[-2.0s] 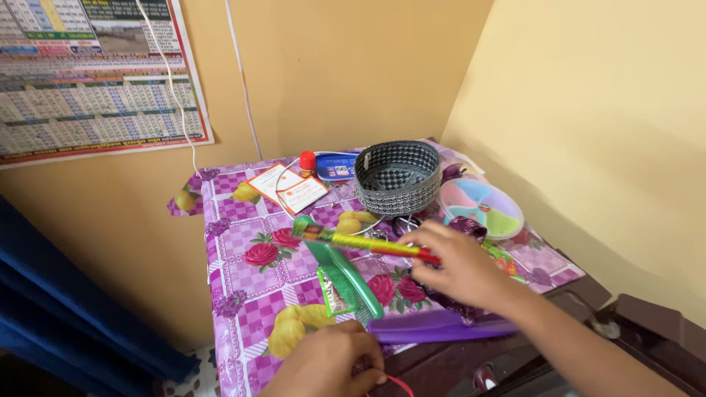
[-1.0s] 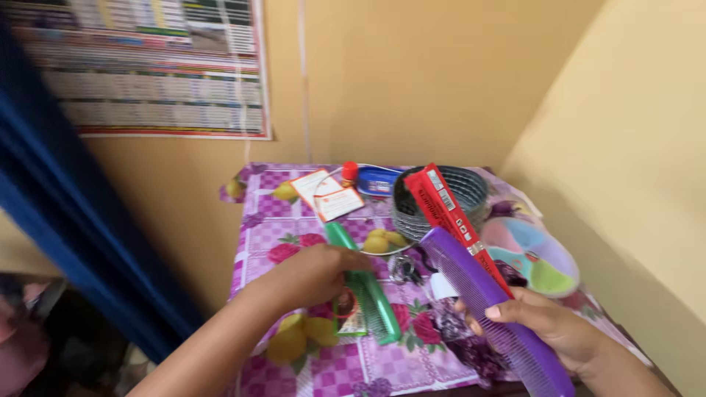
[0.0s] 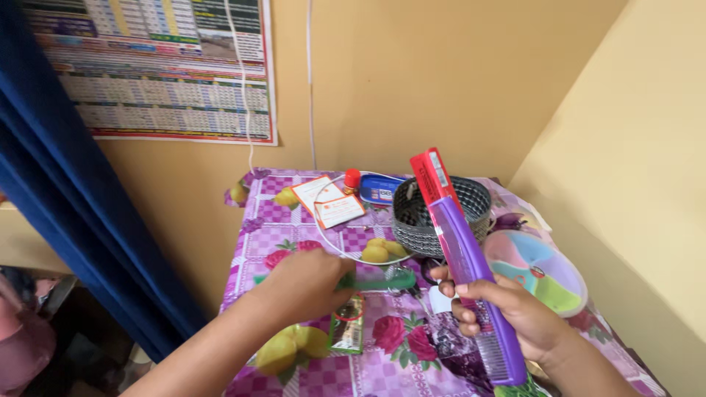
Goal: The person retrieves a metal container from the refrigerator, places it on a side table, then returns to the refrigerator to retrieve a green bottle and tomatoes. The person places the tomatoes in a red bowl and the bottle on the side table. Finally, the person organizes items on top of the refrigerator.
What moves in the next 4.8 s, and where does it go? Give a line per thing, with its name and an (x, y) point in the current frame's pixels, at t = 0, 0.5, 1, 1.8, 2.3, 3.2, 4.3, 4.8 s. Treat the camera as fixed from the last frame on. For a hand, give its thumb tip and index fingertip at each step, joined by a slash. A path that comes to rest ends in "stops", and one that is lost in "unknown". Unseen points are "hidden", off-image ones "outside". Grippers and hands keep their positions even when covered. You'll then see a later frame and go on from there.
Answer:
long red incense box: (458, 254) (584, 216) (571, 232) (406, 278) (403, 262) (442, 227) (481, 248) (491, 249)
purple comb: (477, 289) (562, 243) (535, 258) (399, 251) (390, 245) (451, 236) (470, 258) (470, 258)
green comb: (347, 283) (371, 290) (407, 251) (366, 209) (355, 204) (428, 193) (450, 220) (459, 243)
small green sachet: (347, 324) (347, 335) (393, 280) hidden hidden hidden (431, 216) (431, 216)
black and grey woven cap: (441, 215) (441, 215) (441, 215) (441, 215) (460, 199) (505, 156) (484, 176) (491, 163)
left hand: (353, 296)/(343, 281) (358, 340)/(343, 300) (398, 282)/(390, 273) (390, 219)/(395, 222) (376, 210)/(394, 216) (439, 188)/(430, 194) (453, 285)/(394, 233) (465, 292)/(425, 266)
right hand: (462, 292)/(436, 274) (547, 241)/(523, 222) (519, 248)/(499, 229) (396, 274)/(391, 237) (472, 233)/(487, 210) (577, 184)/(552, 176) (549, 186)/(528, 185) (521, 188)/(516, 184)

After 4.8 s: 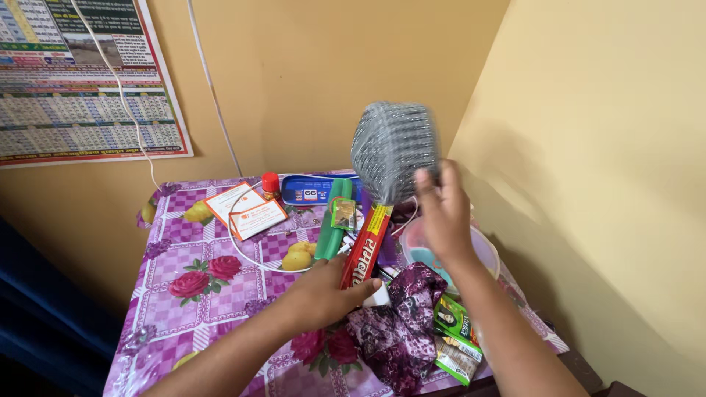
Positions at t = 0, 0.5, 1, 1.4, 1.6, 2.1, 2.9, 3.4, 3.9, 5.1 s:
long red incense box: (366, 247) (364, 265) (364, 265) (364, 265) (364, 265) (364, 265) (364, 265) (364, 265) (364, 265) (361, 257)
black and grey woven cap: (395, 152) (360, 189) stops
purple patterned cloth: (397, 328) (397, 328) (387, 340) (499, 245) (536, 272) (469, 346) (480, 207) (474, 249) (412, 357) (482, 295)
strip of green sachets: (457, 337) (457, 337) (457, 337) (457, 337) (457, 337) (427, 327) (442, 235) (418, 225) stops
white charger with cable: (377, 294) (377, 294) (377, 294) (377, 294) (377, 294) (377, 294) (377, 294) (377, 294) (384, 310) (445, 264)
left hand: (380, 286)/(346, 264) (348, 303)/(334, 264) (363, 337)/(360, 269) (367, 337)/(368, 281) (367, 339)/(374, 289) (362, 344)/(365, 285) (337, 334)/(352, 270) (332, 320)/(334, 282) (333, 328)/(330, 308) (352, 269)/(341, 239)
right hand: (421, 174)/(419, 170) (368, 235)/(361, 214) (401, 353)/(393, 308) (527, 253)/(522, 232) (538, 257)/(523, 239) (448, 345)/(455, 301) (464, 186)/(465, 172) (446, 254)/(452, 217) (383, 340)/(383, 293) (454, 296)/(449, 248)

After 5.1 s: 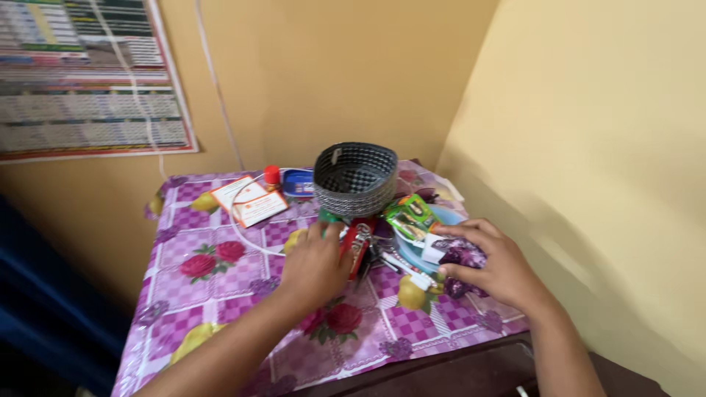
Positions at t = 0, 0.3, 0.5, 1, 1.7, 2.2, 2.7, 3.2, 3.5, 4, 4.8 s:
purple patterned cloth: (463, 265) (431, 285) (397, 288) (324, 344) (284, 306) outside hidden hidden hidden hidden hidden
left hand: (349, 252)/(338, 226) (377, 291)/(349, 252) (357, 285)/(328, 267) (258, 357)/(222, 302) (261, 312)/(240, 268) outside unknown
right hand: (441, 273)/(438, 231) (412, 276)/(409, 259) (382, 275)/(380, 259) (308, 325)/(295, 308) (291, 304)/(272, 285) outside unknown

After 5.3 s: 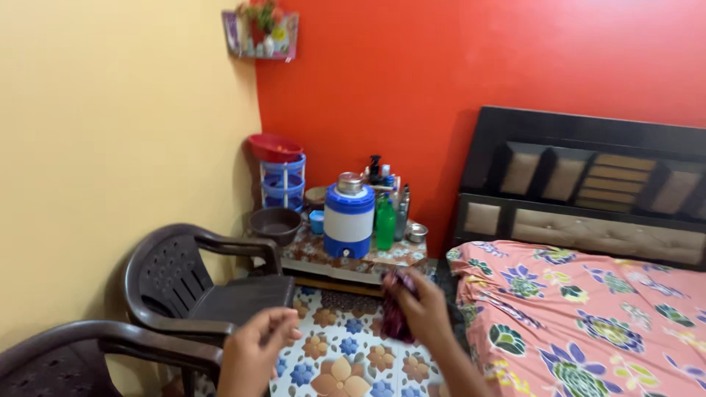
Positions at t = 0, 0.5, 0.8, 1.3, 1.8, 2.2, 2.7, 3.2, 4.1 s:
purple patterned cloth: (397, 305) (350, 211) (345, 186) (348, 162) (319, 165) (305, 196) (307, 223) (308, 220) (329, 155)
dark brown plastic basin: (275, 225) (275, 225) (275, 225) (275, 225) (275, 225) (275, 225) (278, 227) (277, 224) (288, 154)
left hand: (291, 323)/(290, 319) (254, 208)/(234, 186) (258, 188)/(262, 192) (277, 188)/(277, 188) (276, 192)/(276, 193) (269, 198)/(267, 200) (255, 230)/(249, 234) (251, 225)/(247, 232) (260, 145)/(260, 150)
right hand: (388, 284)/(391, 283) (343, 198)/(345, 196) (343, 174)/(343, 174) (344, 155)/(347, 158) (314, 160)/(317, 163) (300, 193)/(303, 195) (301, 221)/(304, 216) (301, 218)/(307, 218) (323, 149)/(325, 153)

